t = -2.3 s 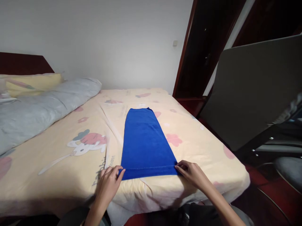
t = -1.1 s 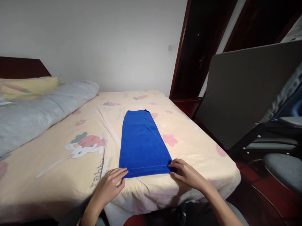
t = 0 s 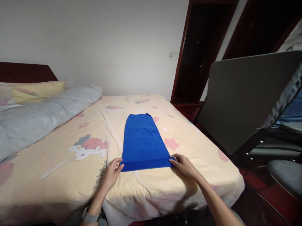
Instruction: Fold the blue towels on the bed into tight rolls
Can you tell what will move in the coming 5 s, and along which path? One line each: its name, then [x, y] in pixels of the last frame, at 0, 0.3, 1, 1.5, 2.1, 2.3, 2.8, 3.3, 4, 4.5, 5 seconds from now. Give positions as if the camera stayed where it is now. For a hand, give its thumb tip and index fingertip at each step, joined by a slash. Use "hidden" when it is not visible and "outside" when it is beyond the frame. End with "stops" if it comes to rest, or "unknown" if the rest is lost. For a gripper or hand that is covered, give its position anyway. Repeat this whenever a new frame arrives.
left hand: [123, 164]/[123, 161] [121, 166]/[121, 163] [120, 169]/[119, 166] [118, 169]/[119, 170] [121, 167]/[120, 167] [122, 166]/[120, 168] [121, 165]/[118, 167] [127, 170]/[129, 166] [130, 179]/[136, 172] [125, 178]/[132, 173] [124, 167]/[125, 166]
right hand: [170, 158]/[169, 159] [170, 164]/[170, 165] [171, 165]/[170, 164] [172, 164]/[171, 163] [170, 163]/[171, 169] [170, 161]/[172, 167] [172, 164]/[174, 167] [167, 166]/[162, 160] [166, 176]/[160, 164] [170, 173]/[161, 167] [167, 161]/[164, 161]

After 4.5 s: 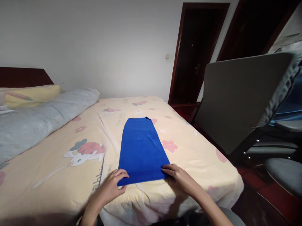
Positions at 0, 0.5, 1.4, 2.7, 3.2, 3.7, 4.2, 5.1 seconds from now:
blue towel: [142, 151] [142, 147] [142, 145] [142, 148] [143, 150] [143, 150] [143, 150] [142, 144]
left hand: [124, 184]/[131, 177] [122, 172]/[124, 170] [121, 164]/[118, 173] [121, 165]/[114, 172] [119, 172]/[115, 175] [136, 180]/[145, 171] [128, 179]/[133, 172] [122, 157]/[121, 161]
right hand: [169, 176]/[160, 170] [166, 164]/[163, 164] [167, 158]/[167, 159] [169, 161]/[170, 166] [172, 164]/[170, 162] [152, 176]/[146, 168] [164, 175]/[157, 166] [168, 151]/[167, 152]

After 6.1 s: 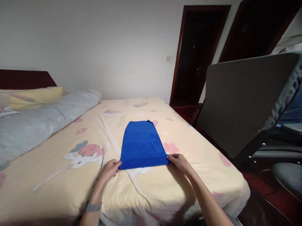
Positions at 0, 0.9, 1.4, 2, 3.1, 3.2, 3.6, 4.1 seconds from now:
right hand: [165, 156]/[170, 161] [169, 161]/[173, 170] [160, 165]/[157, 158] [164, 173]/[156, 163] [166, 153]/[165, 151] [166, 153]/[165, 152] [165, 153]/[165, 156] [164, 151]/[164, 155]

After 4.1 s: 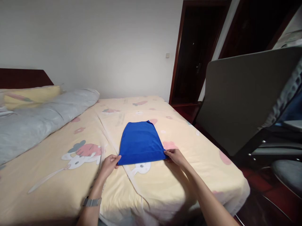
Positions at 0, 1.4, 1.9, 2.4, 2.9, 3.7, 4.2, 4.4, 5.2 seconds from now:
blue towel: [140, 144] [143, 151] [143, 151] [143, 151] [143, 151] [142, 151] [142, 145] stops
left hand: [122, 155]/[119, 160] [140, 177]/[146, 167] [131, 179]/[138, 170] [143, 177]/[148, 168] [132, 179]/[138, 171] [118, 175]/[125, 168] [121, 156]/[120, 161] [122, 157]/[121, 161] [123, 154]/[118, 158]
right hand: [164, 151]/[163, 154] [150, 175]/[144, 166] [166, 172]/[159, 163] [150, 176]/[144, 166] [166, 173]/[159, 164] [170, 167]/[162, 161] [166, 150]/[165, 150] [165, 151]/[166, 155] [166, 150]/[168, 156]

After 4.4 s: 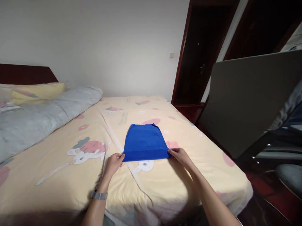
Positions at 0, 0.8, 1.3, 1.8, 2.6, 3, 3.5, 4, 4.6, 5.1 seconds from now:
blue towel: [145, 144] [145, 144] [147, 153] stops
left hand: [125, 154]/[124, 159] [127, 151]/[121, 156] [125, 164]/[119, 171] [125, 166]/[124, 169] [136, 178]/[143, 169] [137, 178]/[142, 168] [144, 177]/[150, 168] [133, 178]/[139, 173] [122, 177]/[128, 177] [125, 179]/[129, 168]
right hand: [168, 150]/[169, 154] [169, 150]/[171, 155] [175, 160]/[177, 165] [176, 160]/[174, 156] [169, 172]/[161, 163] [168, 173]/[161, 163] [160, 174]/[154, 165] [175, 172]/[167, 163] stops

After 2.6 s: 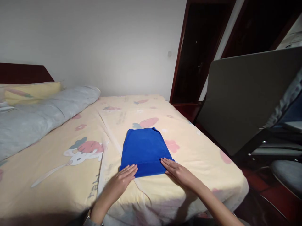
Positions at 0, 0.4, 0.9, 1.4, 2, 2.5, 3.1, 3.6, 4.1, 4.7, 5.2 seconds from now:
blue towel: [146, 153] [146, 153] [146, 153] [146, 153] [146, 153] [146, 153] [145, 147] [144, 146] [144, 146] [147, 157] [147, 156]
left hand: [134, 177]/[141, 168] [135, 178]/[140, 168] [142, 176]/[148, 168] [131, 177]/[137, 172] [120, 177]/[126, 176] [123, 178]/[127, 168] [123, 157]/[123, 154] [126, 154]/[124, 156] [125, 152]/[122, 152] [124, 167]/[120, 167] [141, 177]/[146, 165]
right hand: [167, 171]/[159, 162] [166, 172]/[159, 162] [158, 173]/[152, 164] [173, 170]/[165, 162] [173, 170]/[165, 162] [174, 171]/[166, 162] [171, 152]/[169, 148] [169, 149]/[167, 151] [168, 149]/[166, 150] [175, 163]/[172, 159] [152, 175]/[146, 162]

